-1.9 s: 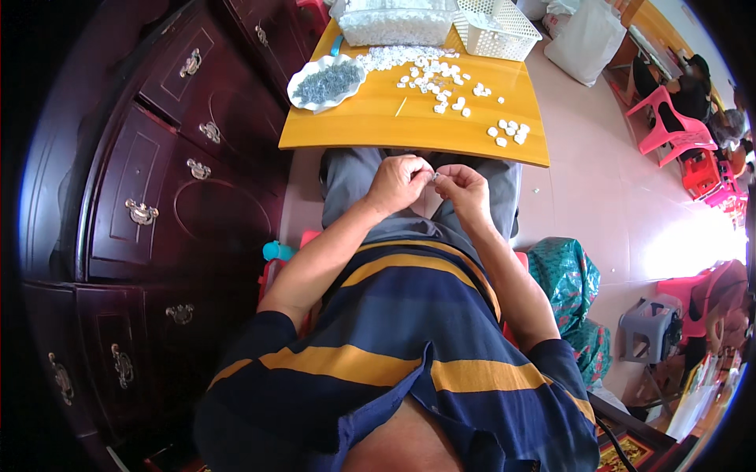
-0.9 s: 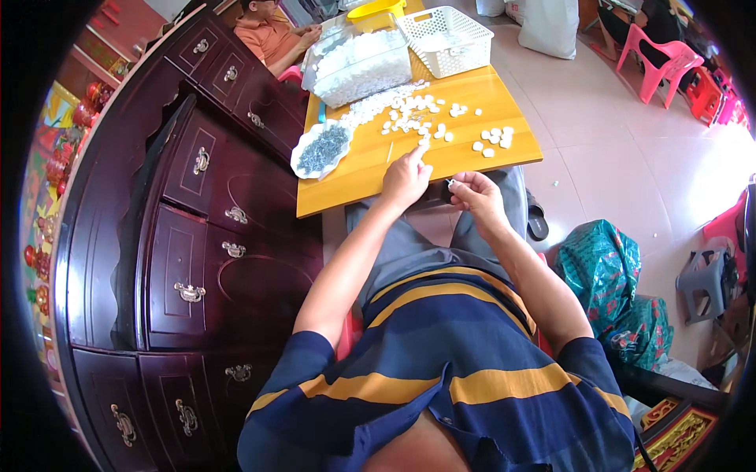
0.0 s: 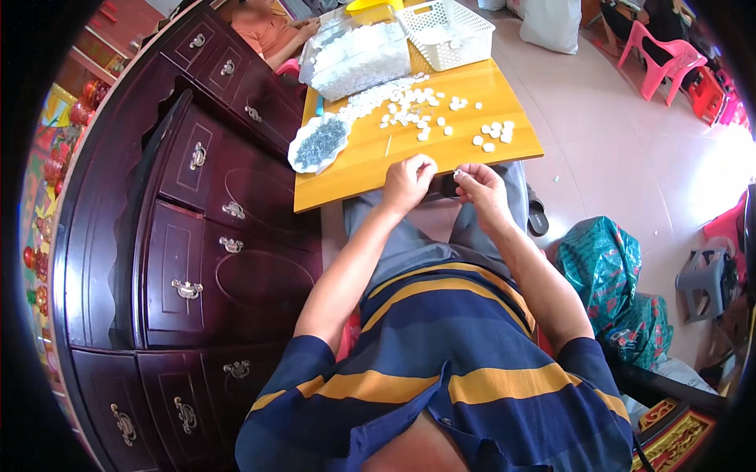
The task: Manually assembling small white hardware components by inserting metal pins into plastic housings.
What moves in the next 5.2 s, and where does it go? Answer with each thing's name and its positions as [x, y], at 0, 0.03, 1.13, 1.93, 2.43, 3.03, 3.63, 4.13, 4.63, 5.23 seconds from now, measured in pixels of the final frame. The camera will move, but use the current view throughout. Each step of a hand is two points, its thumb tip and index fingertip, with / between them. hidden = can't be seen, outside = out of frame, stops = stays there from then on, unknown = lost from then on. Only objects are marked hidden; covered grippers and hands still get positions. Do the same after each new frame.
white plastic housing: hidden hidden [460, 215] [421, 189] [421, 190] [421, 191] [423, 194] [427, 197] [426, 202] [438, 186]
small white plastic insert: [457, 173] [458, 172] [448, 181] [436, 192] [436, 194] [436, 194] [437, 196] [437, 198] hidden hidden
left hand: [432, 166]/[432, 169] [433, 171]/[433, 172] [462, 217]/[464, 208] [422, 191]/[423, 184] [422, 191]/[424, 185] [422, 191]/[424, 185] [425, 192]/[429, 187] [429, 198]/[433, 191] [436, 206]/[432, 192] [448, 197]/[448, 184]
right hand: [457, 174]/[457, 170] [457, 174]/[457, 170] [451, 179]/[451, 176] [437, 193]/[435, 187] [436, 195]/[435, 189] [437, 196]/[436, 191] [437, 197]/[435, 192] [436, 197]/[434, 197] [440, 195]/[434, 198] [454, 188]/[450, 192]

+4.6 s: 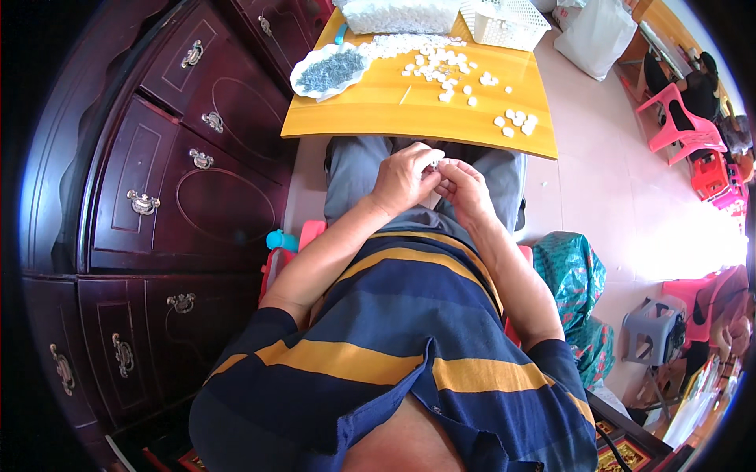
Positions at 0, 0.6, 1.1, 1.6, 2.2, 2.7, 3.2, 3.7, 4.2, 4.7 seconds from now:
white plastic housing: [435, 164] [455, 157] [468, 154] [471, 153] [471, 153] [470, 151] [471, 149] [518, 144] [518, 138] [517, 135]
left hand: [440, 172]/[440, 156] [457, 166]/[461, 153] [470, 167]/[477, 148] [468, 164]/[475, 148] [469, 163]/[476, 149] [470, 159]/[475, 149] [470, 159]/[475, 146] [450, 91]/[453, 86] [461, 79]/[460, 82] [463, 74]/[460, 75]
right hand: [445, 162]/[438, 162] [464, 159]/[459, 162] [478, 158]/[470, 161] [479, 159]/[470, 160] [478, 163]/[470, 165] [477, 160]/[469, 162] [480, 153]/[473, 156] [520, 143]/[518, 151] [522, 140]/[526, 148] [532, 126]/[536, 133]

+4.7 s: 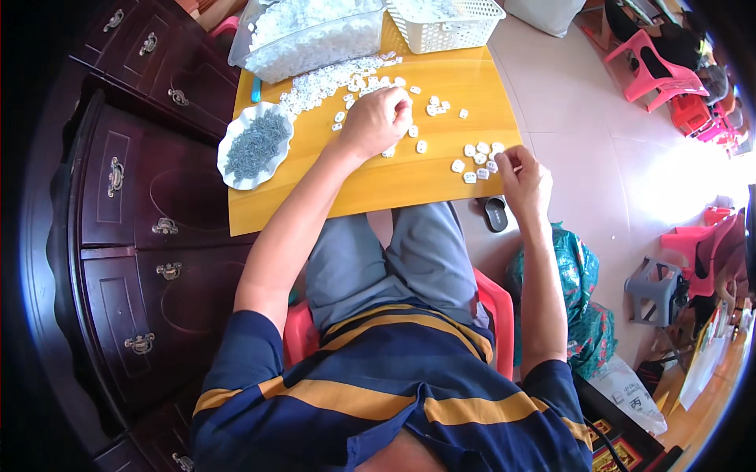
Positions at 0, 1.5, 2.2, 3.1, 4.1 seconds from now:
left hand: [405, 109]/[401, 110] [407, 193]/[408, 192] [413, 198]/[414, 198] [411, 195]/[413, 186] [416, 195]/[417, 185]
right hand: [498, 155]/[504, 160] [419, 195]/[414, 189] [430, 201]/[425, 201] stops

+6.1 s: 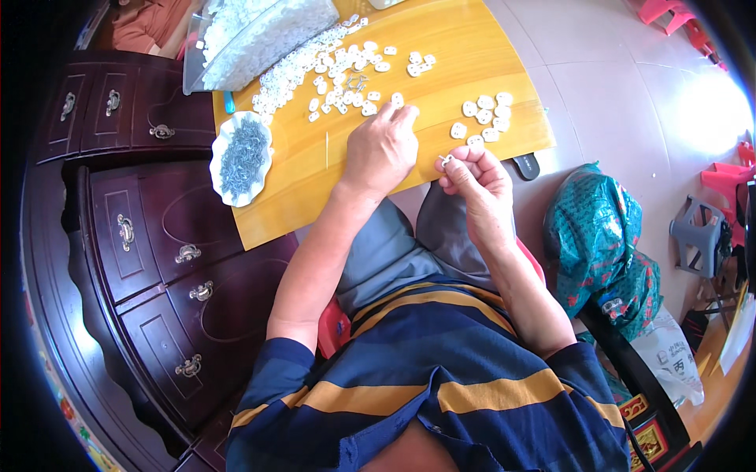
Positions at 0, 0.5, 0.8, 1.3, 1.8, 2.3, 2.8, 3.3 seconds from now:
white plastic housing: [412, 112] [409, 164] [413, 167] [415, 170] [419, 170] [426, 170] stops
small white plastic insert: [446, 160] [433, 171] [429, 174] [432, 173] [432, 173] hidden hidden hidden
small metal pin: [441, 158] [426, 170] [424, 173] [426, 174] hidden hidden hidden hidden
left hand: [406, 128]/[410, 119] [407, 165]/[416, 155] [410, 168]/[416, 158] [412, 172]/[417, 162] [417, 171]/[422, 159] [421, 176]/[430, 161] [433, 182]/[436, 155] [435, 186]/[435, 161]
right hand: [454, 162]/[452, 153] [438, 172]/[438, 165] [434, 176]/[433, 167] [435, 174]/[435, 166] [435, 174]/[435, 166] [429, 177]/[424, 175] [442, 170]/[434, 168] [444, 169]/[431, 172]

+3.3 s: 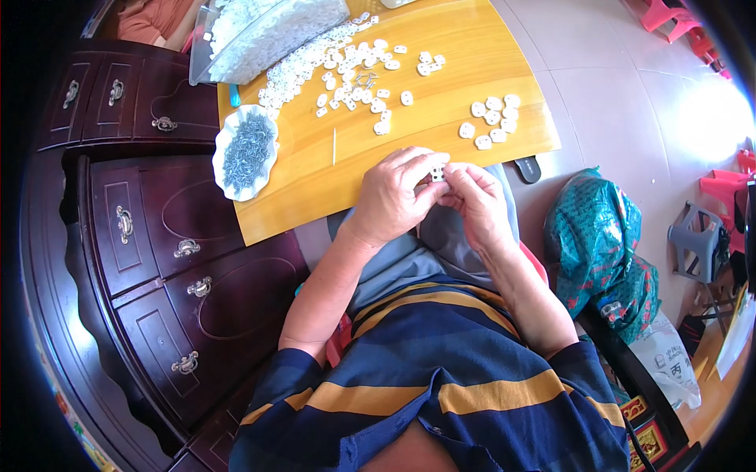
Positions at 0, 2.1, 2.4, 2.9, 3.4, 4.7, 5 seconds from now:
left hand: [442, 185]/[444, 159] [377, 75]/[373, 78] [373, 72]/[370, 74] [379, 146]/[377, 144] [370, 151]/[370, 149] [407, 159]/[406, 145] [406, 162]/[405, 146]
right hand: [451, 168]/[438, 171] [495, 117]/[498, 116] [485, 116]/[489, 112] [411, 88]/[416, 85] [390, 89]/[400, 83] [424, 163]/[427, 159] [422, 165]/[427, 162]

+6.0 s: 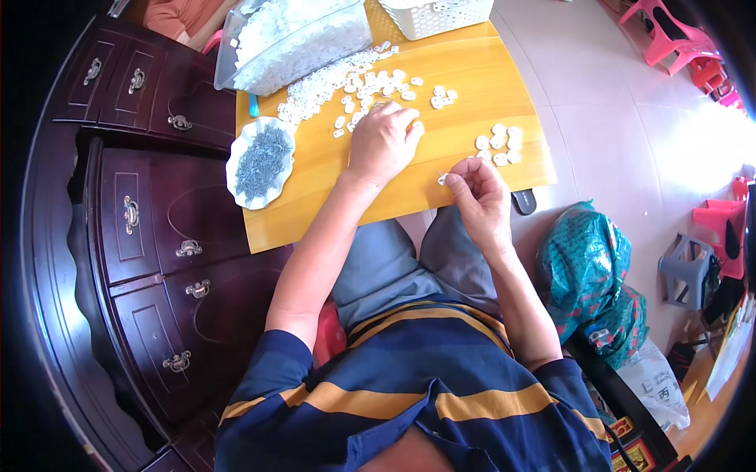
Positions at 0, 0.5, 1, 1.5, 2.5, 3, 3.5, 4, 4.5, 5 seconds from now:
white plastic housing: [417, 124] [423, 148] [418, 175] [425, 180] [437, 182] [437, 188] [439, 188] [437, 188] hidden hidden
small white plastic insert: [443, 179] [441, 178] [431, 187] [430, 189] hidden hidden hidden hidden hidden hidden
left hand: [418, 125]/[414, 119] [420, 144]/[422, 143] [420, 179]/[422, 167] [421, 185]/[427, 170] [445, 202]/[441, 163] [442, 197]/[440, 176] [443, 198]/[440, 177] [444, 198]/[438, 173] [404, 168]/[402, 149] [397, 152]/[399, 147]
right hand: [449, 177]/[453, 175] [449, 177]/[452, 174] [439, 185]/[442, 182] [438, 186]/[441, 183] [444, 178]/[453, 175] [451, 177]/[453, 174] [451, 181]/[455, 177] [452, 178]/[457, 176] [493, 148]/[497, 148] [461, 158]/[463, 149]

